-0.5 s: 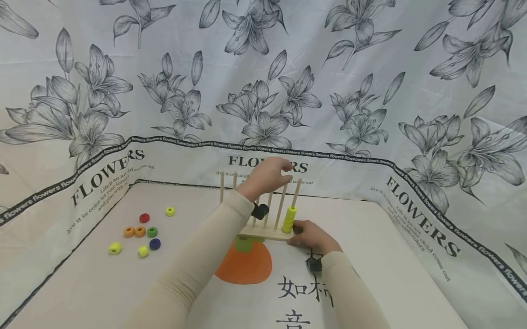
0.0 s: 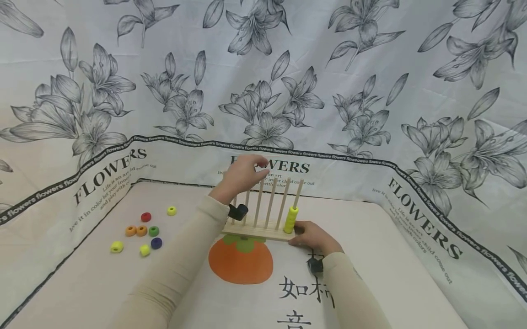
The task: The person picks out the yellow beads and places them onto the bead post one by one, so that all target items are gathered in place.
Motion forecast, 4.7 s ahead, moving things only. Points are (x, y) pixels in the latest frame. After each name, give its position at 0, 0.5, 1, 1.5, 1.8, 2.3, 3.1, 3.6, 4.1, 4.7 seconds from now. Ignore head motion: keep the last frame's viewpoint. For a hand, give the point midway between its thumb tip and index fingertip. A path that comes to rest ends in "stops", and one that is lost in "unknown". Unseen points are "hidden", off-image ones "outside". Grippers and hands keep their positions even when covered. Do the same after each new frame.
yellow bead: (172, 210) (172, 210) (172, 210) (172, 210) (172, 210) (172, 210) (172, 210) (174, 211) (175, 209) (180, 199)
left hand: (277, 167) (243, 168) (218, 174) (201, 182) (197, 185) (191, 191) (183, 203) (181, 209) (182, 211) (188, 199)

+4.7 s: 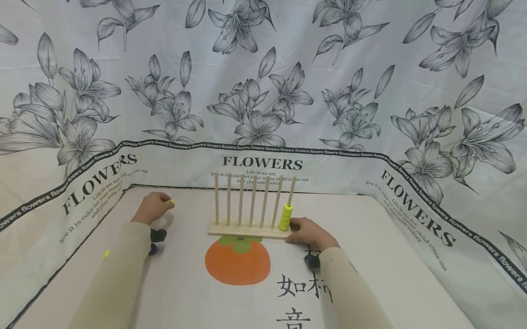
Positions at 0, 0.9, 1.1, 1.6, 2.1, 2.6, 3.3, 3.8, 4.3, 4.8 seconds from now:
yellow bead: (171, 203) (180, 188) (183, 185) (192, 176) (204, 172) (221, 170) (242, 171) (257, 172) (272, 173) (284, 171)
left hand: (181, 203) (192, 187) (195, 184) (204, 177) (216, 172) (233, 170) (254, 171) (269, 172) (283, 173) (294, 172)

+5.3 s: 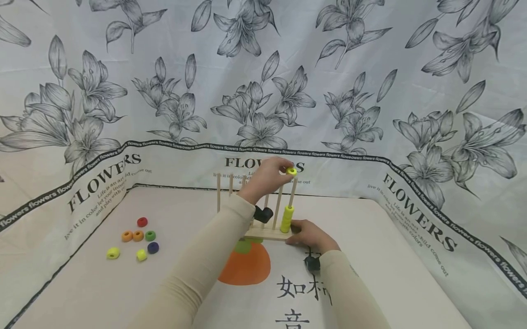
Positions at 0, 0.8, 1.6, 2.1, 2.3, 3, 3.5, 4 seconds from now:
yellow bead: (291, 171) (296, 172) (297, 179) (293, 193) (290, 204) stops
left hand: (302, 172) (305, 174) (307, 178) (305, 179) (305, 179) (289, 178) (267, 178) (235, 186)

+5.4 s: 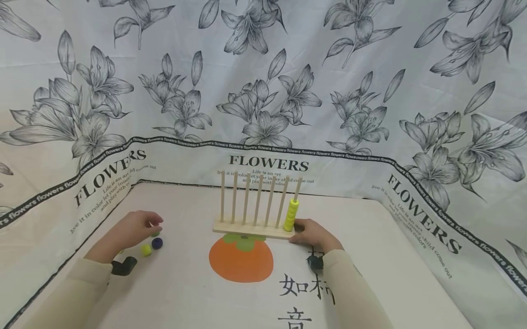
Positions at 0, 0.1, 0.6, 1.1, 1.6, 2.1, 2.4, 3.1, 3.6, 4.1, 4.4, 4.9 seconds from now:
yellow bead: (146, 249) (146, 249) (146, 249) (146, 249) (145, 251) (149, 247) (157, 244) (173, 235) (185, 225) (197, 219) (207, 217) (224, 212)
left hand: (172, 227) (169, 230) (165, 241) (163, 248) (160, 253) (162, 248) (170, 246) (185, 237) (198, 227) (211, 220) (219, 217) (235, 214)

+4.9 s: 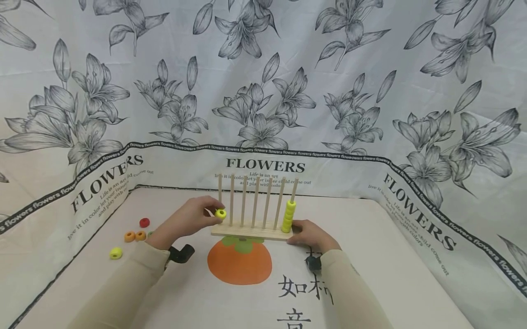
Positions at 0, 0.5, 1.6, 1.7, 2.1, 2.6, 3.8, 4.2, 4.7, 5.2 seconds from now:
yellow bead: (221, 214) (234, 209) (264, 190) (267, 188) (276, 181) (285, 176) (297, 174) (297, 177) (293, 198) (293, 198)
left hand: (232, 216) (246, 210) (275, 190) (277, 188) (287, 182) (296, 177) (306, 176) (307, 176) (303, 181) (298, 180)

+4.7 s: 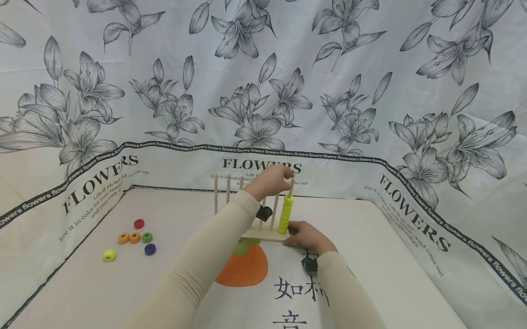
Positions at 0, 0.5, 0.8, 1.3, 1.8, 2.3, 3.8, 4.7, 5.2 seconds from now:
left hand: (300, 181) (294, 181) (289, 179) (276, 180) (264, 181) (249, 186) (202, 202) (177, 213) (158, 220)

